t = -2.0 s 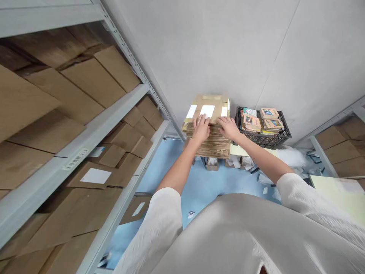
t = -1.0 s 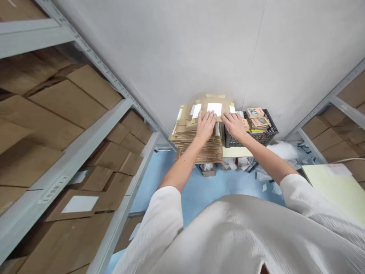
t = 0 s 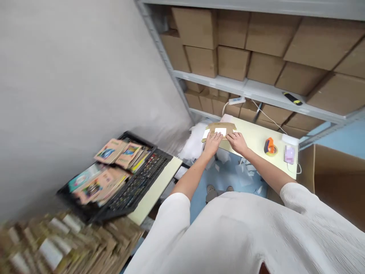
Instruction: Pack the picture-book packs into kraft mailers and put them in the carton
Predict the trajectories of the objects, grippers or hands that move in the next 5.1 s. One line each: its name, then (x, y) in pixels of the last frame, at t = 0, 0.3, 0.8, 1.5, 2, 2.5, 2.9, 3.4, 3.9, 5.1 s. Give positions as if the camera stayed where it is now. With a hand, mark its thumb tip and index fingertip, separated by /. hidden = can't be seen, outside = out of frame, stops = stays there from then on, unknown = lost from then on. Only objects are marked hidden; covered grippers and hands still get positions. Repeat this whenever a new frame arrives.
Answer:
small cardboard box with white labels: (220, 132) (241, 132) (242, 134) (244, 136) (242, 138) (242, 138) (243, 138) (243, 135) (241, 136) (246, 122)
left hand: (218, 141)/(224, 136) (235, 140)/(243, 137) (237, 139)/(242, 137) (237, 144)/(240, 141) (241, 150)/(240, 144) (240, 147)/(240, 142) (238, 147)/(240, 142) (235, 141)/(238, 138) (234, 139)/(237, 137) (235, 114)/(232, 112)
right hand: (229, 140)/(224, 136) (246, 142)/(242, 137) (244, 143)/(246, 140) (250, 139)/(250, 135) (247, 138)/(250, 131) (248, 139)/(253, 134) (250, 140)/(256, 137) (249, 138)/(256, 137) (246, 142)/(254, 143) (260, 126)/(266, 125)

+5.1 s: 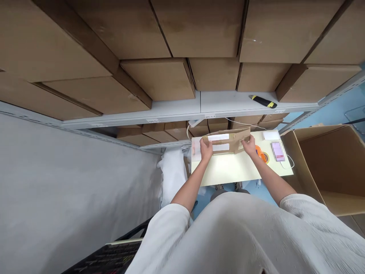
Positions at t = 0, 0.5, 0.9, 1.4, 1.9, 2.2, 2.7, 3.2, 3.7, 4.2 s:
small cardboard box with white labels: (226, 142) (230, 145) (231, 147) (232, 149) (232, 150) (231, 155) stops
orange and blue tape dispenser: (261, 155) (261, 155) (261, 155) (261, 155) (261, 155) (261, 155) (261, 155) (261, 153) (261, 153) (246, 142)
left hand: (209, 140)/(204, 137) (218, 148)/(217, 144) (220, 147)/(220, 148) (220, 143)/(217, 142) (220, 145)/(216, 142) (222, 150)/(220, 151) (235, 161)/(235, 152) stops
right hand: (243, 140)/(248, 134) (243, 142)/(241, 134) (242, 144)/(242, 136) (243, 141)/(244, 137) (242, 144)/(243, 138) (241, 147)/(243, 144) (240, 147)/(244, 145) (255, 158)/(257, 156) (258, 158)/(258, 157) (251, 143)/(247, 143)

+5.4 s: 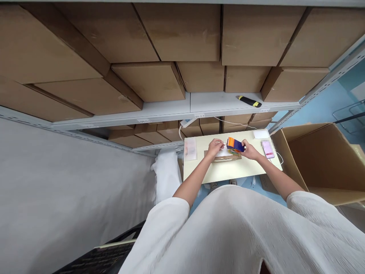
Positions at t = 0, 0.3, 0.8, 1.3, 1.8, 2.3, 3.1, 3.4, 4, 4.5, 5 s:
orange and blue tape dispenser: (236, 146) (234, 146) (224, 146) (223, 147) (218, 148) (219, 147) (219, 147) (223, 148) (255, 146) (246, 148) (244, 148)
left hand: (224, 142)/(221, 142) (226, 144)/(219, 142) (214, 145)/(205, 142) (205, 149)/(199, 147) (207, 152)/(202, 149) (211, 150)/(205, 145) (214, 158)/(213, 144) (214, 157)/(213, 144) (212, 156)/(212, 143) (217, 158)/(213, 143) (218, 158)/(214, 143)
right hand: (238, 152)/(243, 146) (237, 153)/(241, 146) (234, 151)/(230, 145) (233, 151)/(230, 146) (230, 150)/(227, 145) (230, 150)/(227, 145) (229, 152)/(226, 146) (233, 153)/(230, 146) (264, 151)/(260, 146) (253, 151)/(248, 146) (248, 152)/(245, 145)

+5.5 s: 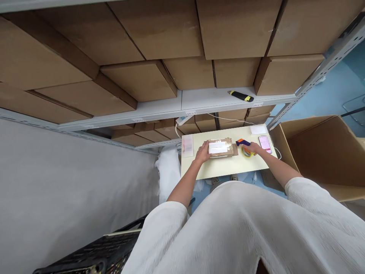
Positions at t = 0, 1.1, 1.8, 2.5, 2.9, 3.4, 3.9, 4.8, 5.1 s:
small cardboard box with white labels: (221, 148) (220, 148) (218, 146) (218, 145) (217, 141) (218, 148) stops
left hand: (214, 154)/(209, 140) (217, 154)/(218, 143) (209, 141)/(203, 134) (210, 147)/(203, 140) (207, 142)/(198, 138) (200, 145)/(196, 142) (208, 150)/(209, 150) (209, 162)/(210, 158) (209, 161)/(211, 157)
right hand: (241, 144)/(248, 147) (230, 150)/(228, 144) (226, 142)/(229, 133) (228, 144)/(232, 138) (230, 139)/(235, 133) (239, 140)/(240, 137) (231, 144)/(230, 144) (226, 155)/(224, 140) (226, 156)/(223, 138)

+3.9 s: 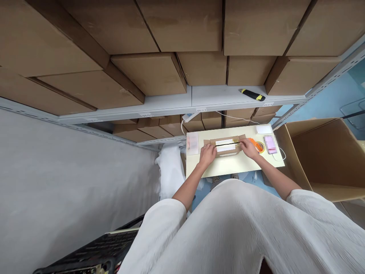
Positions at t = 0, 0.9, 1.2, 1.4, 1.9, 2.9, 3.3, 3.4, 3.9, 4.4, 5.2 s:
pink wrapped picture-book pack: (193, 143) (193, 143) (193, 143) (193, 143) (191, 142) (191, 140) (211, 124) (221, 126) (227, 147) stops
left hand: (216, 148)/(216, 148) (216, 160)/(217, 156) (216, 159)/(217, 155) (212, 153)/(214, 150) (191, 146)/(188, 144) (193, 145)/(188, 142) (204, 133)/(200, 130) (212, 135)/(210, 132) (219, 144)/(220, 140) (206, 144)/(206, 140) (217, 161)/(217, 146)
right hand: (239, 143)/(237, 142) (233, 153)/(232, 138) (232, 155)/(229, 137) (232, 155)/(229, 137) (234, 155)/(230, 136) (235, 155)/(230, 136) (234, 154)/(230, 135) (234, 154)/(232, 134) (235, 153)/(237, 135) (247, 135)/(245, 134) (240, 140)/(238, 139)

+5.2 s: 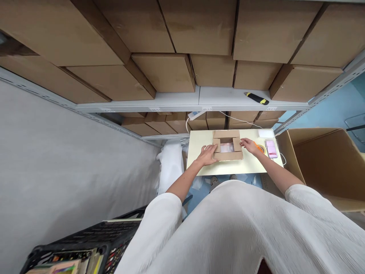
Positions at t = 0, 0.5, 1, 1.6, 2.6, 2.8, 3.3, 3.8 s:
orange and blue tape dispenser: (260, 149) (260, 149) (260, 149) (260, 149) (254, 148) (254, 146) (238, 135) (232, 137)
left hand: (218, 160)/(219, 145) (217, 153)/(216, 142) (216, 148)/(211, 136) (221, 153)/(223, 146) (219, 153)/(223, 146) (218, 153)/(223, 145) stops

